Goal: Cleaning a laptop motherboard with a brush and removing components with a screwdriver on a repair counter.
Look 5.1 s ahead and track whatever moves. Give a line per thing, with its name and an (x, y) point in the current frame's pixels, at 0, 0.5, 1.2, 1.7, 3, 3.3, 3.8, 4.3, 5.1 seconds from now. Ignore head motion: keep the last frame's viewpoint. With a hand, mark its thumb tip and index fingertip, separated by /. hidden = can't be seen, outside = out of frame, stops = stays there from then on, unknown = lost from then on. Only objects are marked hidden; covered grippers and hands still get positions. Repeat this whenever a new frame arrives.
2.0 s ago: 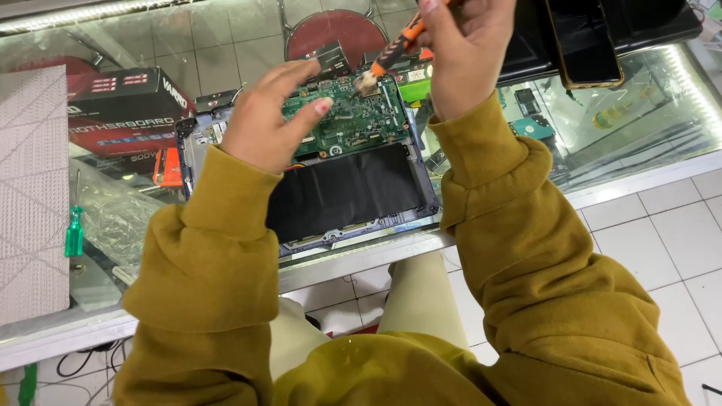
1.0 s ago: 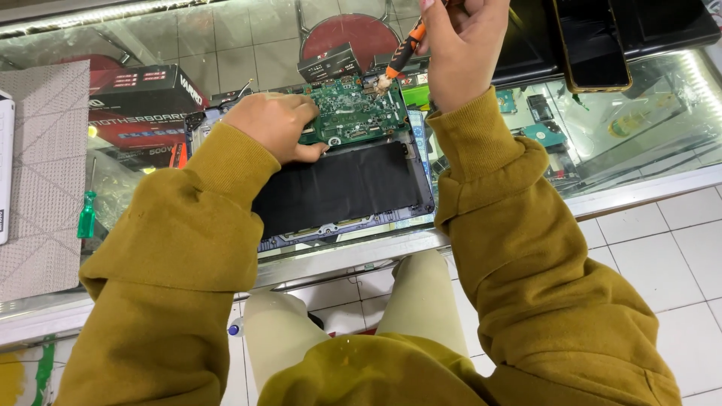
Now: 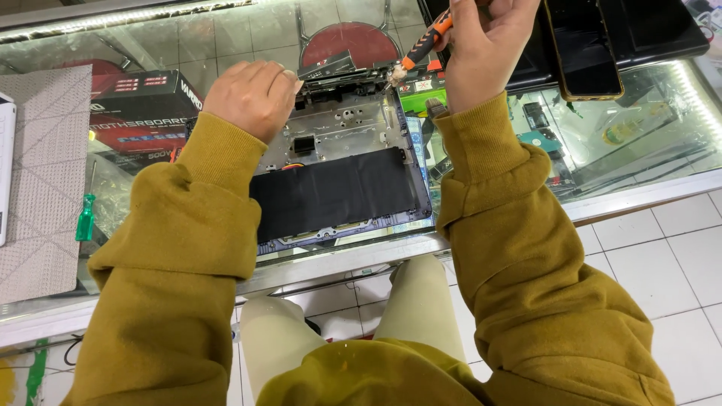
green laptop motherboard: (333, 79) (339, 62) (338, 70) (343, 80) (327, 76) (329, 75) (328, 73) (334, 72) (329, 70)
orange and black screwdriver: (424, 45) (414, 65) (379, 150) (348, 183) stops
wooden brush with red handle tip: (439, 111) (439, 111) (439, 111) (439, 111) (439, 111) (445, 133) (367, 135) (380, 127) (328, 127)
left hand: (297, 75)/(288, 86) (302, 39)/(290, 52) (293, 62)/(295, 59) (298, 82)/(296, 86) (281, 72)/(274, 88) (277, 70)/(278, 60) (270, 67)/(278, 66) (271, 69)/(279, 67) (270, 65)/(277, 61)
right hand: outside outside (372, 148)/(394, 146) (392, 144)/(402, 129) (442, 94)/(453, 78) (453, 136)/(463, 133) (407, 147)/(392, 120) (406, 165)/(390, 144) (363, 168)/(344, 155)

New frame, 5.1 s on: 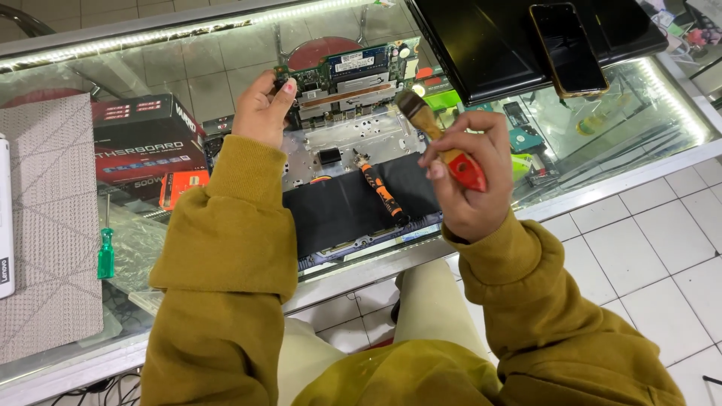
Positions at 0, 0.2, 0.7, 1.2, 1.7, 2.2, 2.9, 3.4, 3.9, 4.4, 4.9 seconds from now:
wooden brush with red handle tip: (438, 136) (363, 118) (364, 103) (351, 121) (353, 126) (357, 132) (355, 131) (358, 132) (349, 138) (351, 144) (359, 140)
right hand: (413, 175)/(398, 164) (387, 146)/(370, 137) (391, 135)/(385, 126) (367, 157)/(357, 147) (372, 158)/(360, 150) (371, 152)/(363, 146) (375, 146)/(367, 142) (375, 146)/(367, 142) (368, 159)/(353, 154) (374, 162)/(351, 164) (373, 157)/(359, 153)

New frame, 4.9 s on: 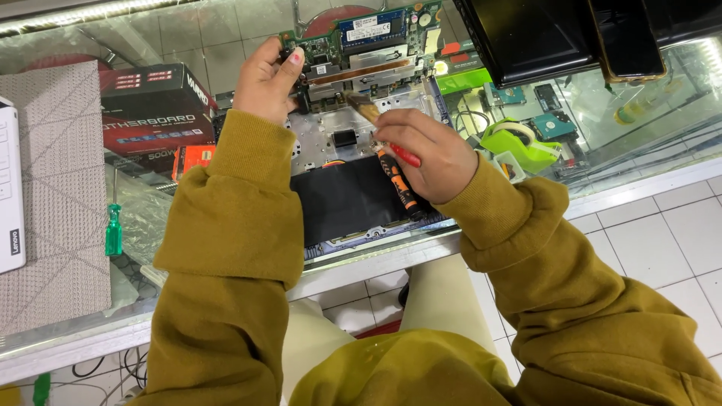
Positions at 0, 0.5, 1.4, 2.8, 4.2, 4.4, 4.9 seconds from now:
wooden brush with red handle tip: (381, 126) (403, 121) (395, 124) (361, 135) (326, 131) (325, 120) (333, 124)
left hand: (300, 48)/(306, 50) (298, 49)/(304, 52) (298, 49)/(304, 50) (292, 47)/(296, 40) (293, 40)/(298, 36) (283, 37)/(301, 38) (281, 38)/(300, 43)
right hand: (392, 142)/(377, 137) (405, 135)/(396, 128) (407, 143)/(390, 141) (375, 157)/(360, 154) (344, 164)/(325, 153) (347, 153)/(329, 145) (358, 148)/(335, 142)

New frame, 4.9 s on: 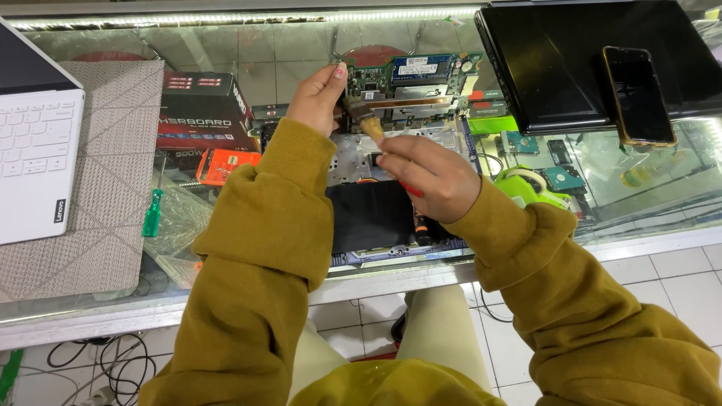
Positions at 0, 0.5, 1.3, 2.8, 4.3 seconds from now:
wooden brush with red handle tip: (381, 143) (389, 132) (373, 147) (382, 143) (407, 137)
left hand: (342, 65)/(354, 71) (345, 66)/(358, 74) (339, 63)/(346, 59) (344, 67)/(347, 57) (338, 65)/(340, 57)
right hand: (399, 168)/(381, 159) (399, 155)/(389, 149) (379, 182)/(369, 172) (385, 151)/(385, 146) (411, 153)/(410, 142)

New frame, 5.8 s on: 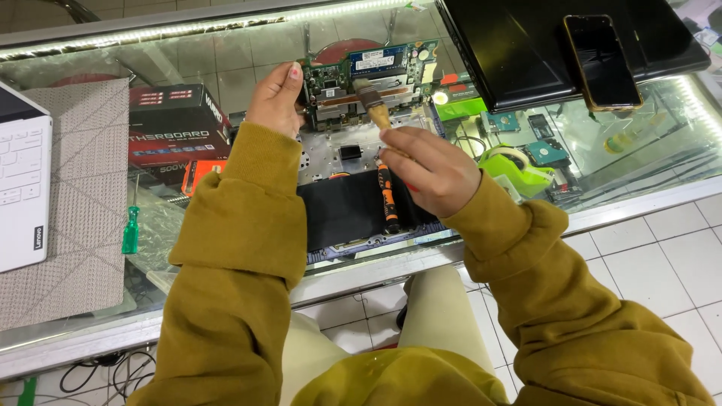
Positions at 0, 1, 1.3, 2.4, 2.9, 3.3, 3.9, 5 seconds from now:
green laptop motherboard: (367, 82) (362, 87) (363, 86) (355, 88) (352, 88) (352, 89) (353, 89) (362, 101)
wooden brush with red handle tip: (386, 130) (415, 109) (394, 118) (433, 108) (436, 120) (443, 120) (449, 125) (447, 172)
left hand: (297, 69)/(307, 61) (319, 86)/(320, 78) (319, 84)/(321, 72) (312, 82)/(313, 72) (309, 81)/(307, 70) (309, 82)/(309, 71) (310, 82)/(308, 71) (301, 85)/(295, 75)
right hand: (400, 156)/(385, 153) (424, 121)/(421, 107) (395, 141)/(399, 131) (435, 124)/(438, 117) (440, 123)/(439, 120) (449, 124)/(449, 120) (453, 130)/(450, 128) (445, 191)/(448, 185)

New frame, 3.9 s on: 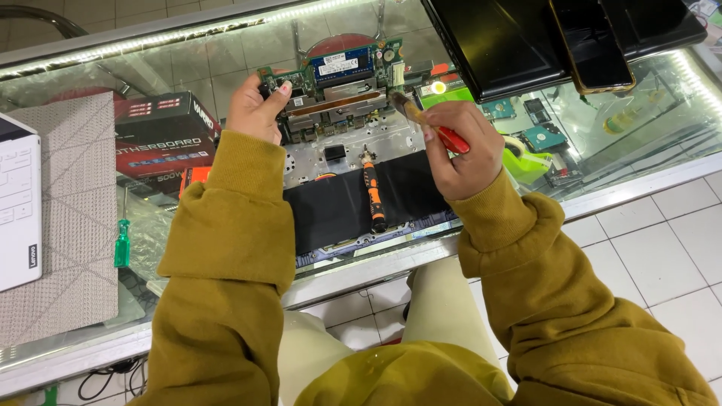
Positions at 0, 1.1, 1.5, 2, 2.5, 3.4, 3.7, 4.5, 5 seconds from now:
green laptop motherboard: (333, 88) (343, 99) (342, 97) (316, 70) (314, 101) (316, 114) (322, 118) (315, 118) (312, 115)
wooden brush with red handle tip: (426, 121) (425, 169) (414, 170) (436, 165) (389, 192) (332, 214) (326, 229) (330, 223) (333, 222)
left hand: (288, 84)/(285, 73) (279, 88)/(274, 78) (285, 85)/(277, 74) (235, 55)/(244, 57) (240, 92)/(238, 94) (248, 105)/(261, 118) (253, 109)/(265, 125) (248, 106)/(260, 132) (247, 109)/(261, 135)
right hand: (430, 125)/(427, 124) (424, 189)/(427, 183) (415, 192)/(416, 185) (447, 186)/(452, 175) (395, 211)/(397, 202) (338, 238)/(332, 228) (334, 254)/(326, 243) (335, 246)/(330, 237) (341, 236)/(339, 227)

